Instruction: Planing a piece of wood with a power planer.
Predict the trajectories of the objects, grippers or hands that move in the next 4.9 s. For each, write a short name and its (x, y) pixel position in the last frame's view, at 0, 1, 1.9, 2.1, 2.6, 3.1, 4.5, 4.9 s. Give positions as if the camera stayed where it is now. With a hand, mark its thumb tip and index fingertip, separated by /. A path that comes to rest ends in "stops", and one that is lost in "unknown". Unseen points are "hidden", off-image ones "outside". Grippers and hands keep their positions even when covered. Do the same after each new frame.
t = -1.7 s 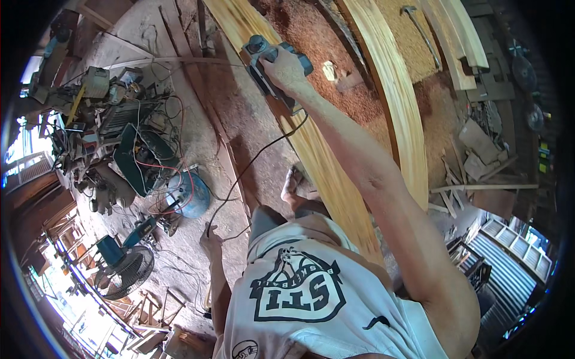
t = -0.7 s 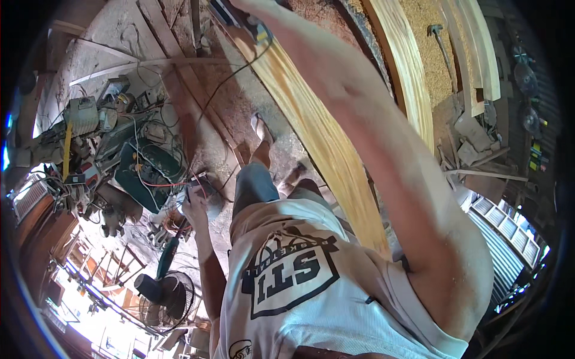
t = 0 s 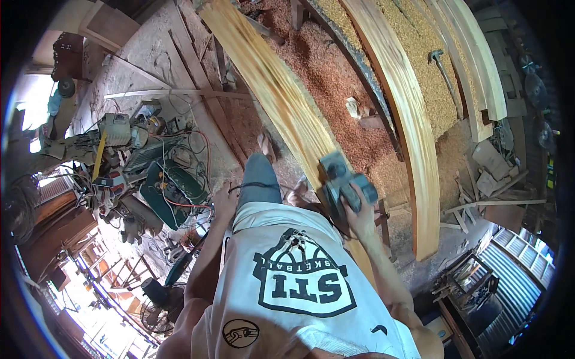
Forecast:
teal electric power planer: (344, 190) (227, 13) (354, 205) (368, 255) (368, 266) (366, 270) (381, 291) (393, 317)
black power cord of the planer: (268, 186) (212, 106) (265, 205) (280, 220) (305, 267) (291, 284) (326, 293) (355, 313)
left hand: (234, 186)/(234, 187) (186, 149)/(196, 154) (205, 188)/(201, 183) (237, 194)/(237, 188) (231, 268)/(239, 261) (266, 298)/(265, 295) (305, 324)/(308, 320) (323, 321)/(325, 315)
right hand: (344, 200)/(353, 184) (215, 4)/(227, 1) (350, 199)/(363, 186) (369, 247)/(382, 236) (373, 261)/(375, 259) (366, 266)/(369, 258) (372, 299)/(379, 285) (391, 322)/(398, 314)

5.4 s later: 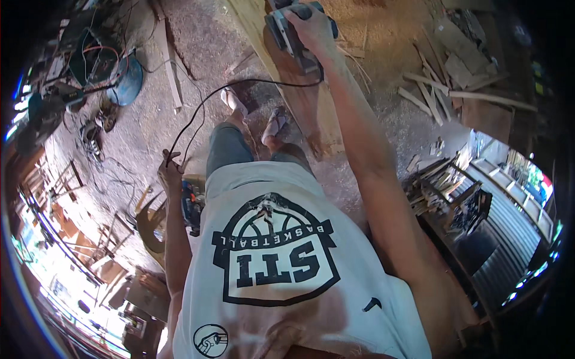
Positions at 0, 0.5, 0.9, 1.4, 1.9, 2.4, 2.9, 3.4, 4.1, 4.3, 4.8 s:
teal electric power planer: (297, 34) (315, 126) (235, 6) outside outside hidden hidden hidden outside hidden hidden
black power cord of the planer: (225, 87) (248, 148) (201, 71) (181, 42) (161, 5) outside outside outside outside stops
left hand: (171, 159)/(179, 153) (190, 161)/(196, 163) (150, 131)/(164, 134) (134, 119)/(149, 121) (113, 65)/(123, 66) (110, 36)/(118, 36) (96, 12)/(103, 14) (92, 0)/(95, 5) outside outside outside
right hand: (287, 19)/(297, 12) (315, 144)/(324, 126) (230, 0)/outside outside unknown

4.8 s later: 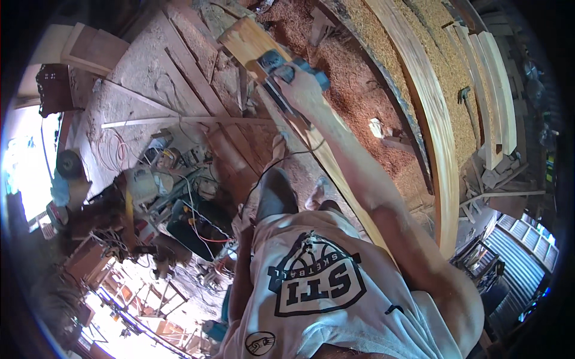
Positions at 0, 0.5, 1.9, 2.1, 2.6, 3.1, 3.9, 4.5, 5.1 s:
teal electric power planer: (287, 82) (303, 84) (334, 329) (357, 339) (401, 321) (420, 297) (395, 275) (404, 276) (405, 277)
black power cord of the planer: (274, 163) (248, 122) (328, 282) (347, 296) (393, 303) (410, 295) (387, 287) stops
left hand: (251, 207)/(248, 206) (203, 163)/(202, 157) (400, 234)/(412, 226) (409, 256)/(421, 248) (413, 268)/(425, 260) (416, 270)/(425, 259) (376, 315)/(376, 307) (380, 316)/(380, 307) (380, 315)/(381, 308)
right hand: (285, 77)/(294, 66) (297, 80)/(313, 76) (338, 330)/(337, 329) (361, 339)/(360, 339) (404, 321)/(407, 318) (424, 296)/(427, 291) (396, 275)/(397, 270) (406, 276)/(407, 273) (406, 277)/(410, 272)

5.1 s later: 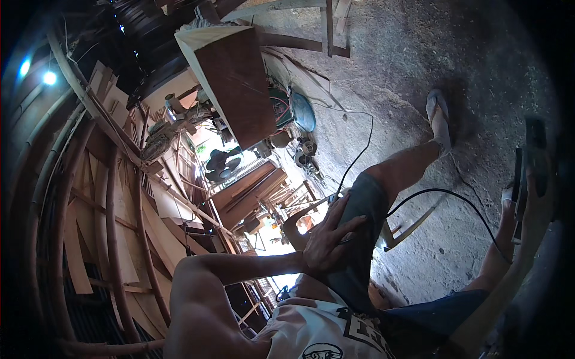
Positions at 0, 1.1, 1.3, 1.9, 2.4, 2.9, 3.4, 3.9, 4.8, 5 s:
teal electric power planer: (534, 178) (458, 258) (305, 310) (184, 67) (185, 47) (187, 49) (180, 47) (178, 38) (188, 60) (183, 52)
black power cord of the planer: (445, 191) (392, 214) (404, 229) (346, 150) (298, 99) (278, 119) (261, 89) (247, 72) (265, 83) (254, 73)
left hand: (350, 239)/(363, 219) (332, 220)/(338, 215) (329, 227)/(335, 220) (317, 214)/(322, 205) (288, 174)/(302, 173) (266, 167)/(280, 171) (243, 126)/(255, 129) (239, 118)/(251, 117) (250, 120)/(261, 119) (242, 113)/(252, 111)
right hand: (535, 172)/(549, 159) (434, 275)/(481, 231) (295, 333)/(328, 308) (180, 75)/(180, 44) (177, 55)/(179, 40) (181, 58)/(189, 37) (179, 57)/(178, 37) (174, 42)/(176, 33) (186, 75)/(182, 53) (183, 62)/(180, 47)

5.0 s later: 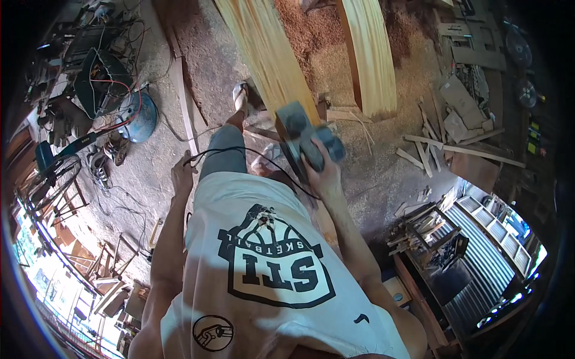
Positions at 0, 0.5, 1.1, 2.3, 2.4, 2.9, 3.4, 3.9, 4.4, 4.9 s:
teal electric power planer: (307, 144) (254, 31) (312, 134) (300, 85) (317, 130) (346, 238) (346, 263) (333, 256) (318, 236) (320, 228)
black power cord of the planer: (254, 152) (224, 120) (231, 148) (231, 145) (246, 153) (296, 189) (286, 226) (319, 261) (283, 249) (284, 200)
left hand: (189, 157)/(193, 156) (178, 156)/(188, 162) (174, 152)/(180, 145) (167, 171)/(171, 177) (173, 175)/(177, 179) (237, 180)/(241, 173) (233, 240)/(230, 236) (278, 215)/(263, 202) (313, 160)/(311, 144) (327, 169)/(314, 154)
right hand: (304, 158)/(314, 140) (244, 24)/(259, 14) (308, 143)/(321, 125) (289, 73)/(302, 60) (313, 129)/(325, 112) (348, 240)/(355, 228) (347, 263)/(356, 251) (337, 255)/(342, 245) (316, 232)/(319, 230) (318, 231)/(323, 227)

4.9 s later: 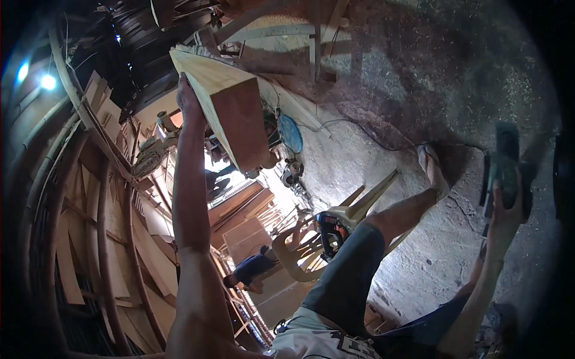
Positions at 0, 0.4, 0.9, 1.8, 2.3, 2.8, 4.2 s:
teal electric power planer: (507, 175) (516, 179) (513, 177) (497, 184) (475, 195) (241, 279) (194, 83)
black power cord of the planer: (467, 145) (467, 145) (467, 145) (467, 145) (467, 145) (507, 233) (423, 108)
left hand: (182, 73)/(198, 68) (178, 73)/(197, 68) (179, 75)/(199, 68) (378, 222)/(374, 211) (419, 224)/(418, 200) (415, 252)/(415, 243) (335, 236)/(345, 239)
right hand: (502, 184)/(517, 170) (510, 189)/(532, 174) (507, 191)/(526, 178) (491, 195)/(509, 172) (463, 200)/(484, 176) (240, 298)/(236, 254) (183, 87)/(185, 72)

